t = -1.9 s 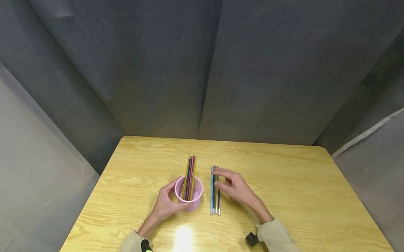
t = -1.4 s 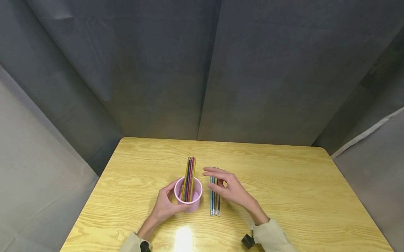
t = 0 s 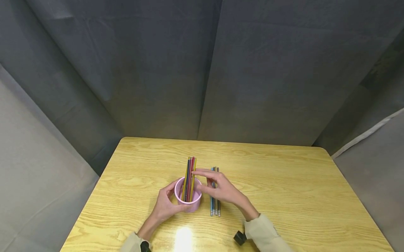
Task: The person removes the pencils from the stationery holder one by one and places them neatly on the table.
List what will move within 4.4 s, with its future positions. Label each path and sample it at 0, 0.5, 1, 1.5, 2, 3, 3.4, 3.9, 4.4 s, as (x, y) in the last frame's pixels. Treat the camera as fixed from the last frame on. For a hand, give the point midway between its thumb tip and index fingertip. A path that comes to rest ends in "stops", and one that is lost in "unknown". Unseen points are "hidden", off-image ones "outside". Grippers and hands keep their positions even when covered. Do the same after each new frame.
yellow pencil: (193, 180) (194, 180) (197, 178) (200, 176) (203, 172) (216, 178) (219, 179) (223, 184) (225, 188)
right hand: (201, 179) (201, 178) (204, 174) (209, 169) (212, 163) (220, 165) (223, 167) (226, 171) (227, 174)

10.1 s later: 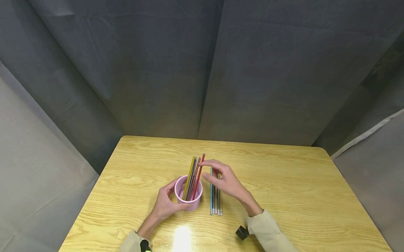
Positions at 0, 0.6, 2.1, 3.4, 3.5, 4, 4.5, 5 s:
red pencil: (199, 177) (204, 172) (221, 179) (226, 186) (225, 186) (225, 188) stops
right hand: (207, 169) (213, 162) (225, 165) (230, 173) (230, 173) (229, 176) stops

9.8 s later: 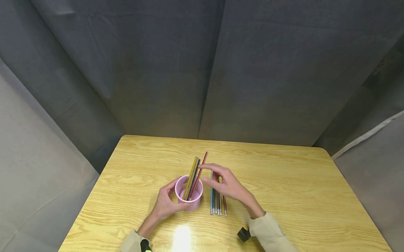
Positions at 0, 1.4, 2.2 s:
red and black striped pencil: (198, 176) (205, 171) (219, 167)
right hand: (207, 172) (215, 167) (226, 161)

